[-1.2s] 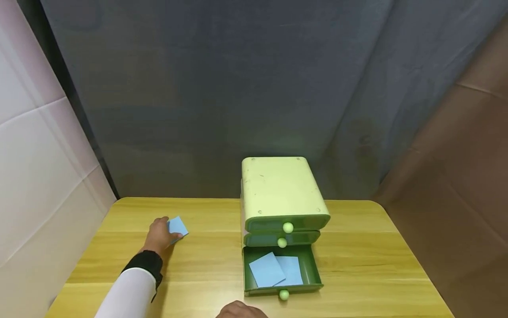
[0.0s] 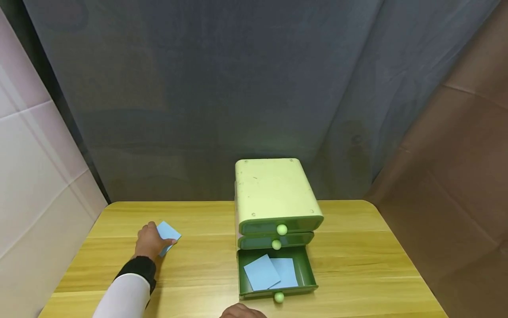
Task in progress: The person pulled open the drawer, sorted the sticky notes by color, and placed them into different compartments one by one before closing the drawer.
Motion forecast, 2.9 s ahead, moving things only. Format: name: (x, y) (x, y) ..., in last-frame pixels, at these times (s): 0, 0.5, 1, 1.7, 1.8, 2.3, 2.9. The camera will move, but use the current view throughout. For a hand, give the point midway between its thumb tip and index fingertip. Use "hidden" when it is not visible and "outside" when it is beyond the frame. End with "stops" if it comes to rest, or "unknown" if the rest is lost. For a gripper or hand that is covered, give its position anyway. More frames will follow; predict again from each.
blue sticky note pad: (167, 237) (167, 237) (169, 241) (202, 256) (208, 258) (255, 269) (265, 273)
left hand: (170, 236) (167, 234) (167, 234) (204, 251) (211, 253) (254, 265) (269, 265)
right hand: outside outside outside (253, 313) (258, 311) (278, 308) (289, 311)

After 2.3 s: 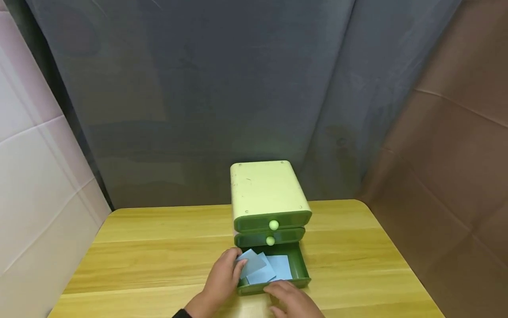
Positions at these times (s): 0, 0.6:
blue sticky note pad: (250, 263) (260, 268)
left hand: (250, 259) (264, 260)
right hand: (272, 298) (283, 301)

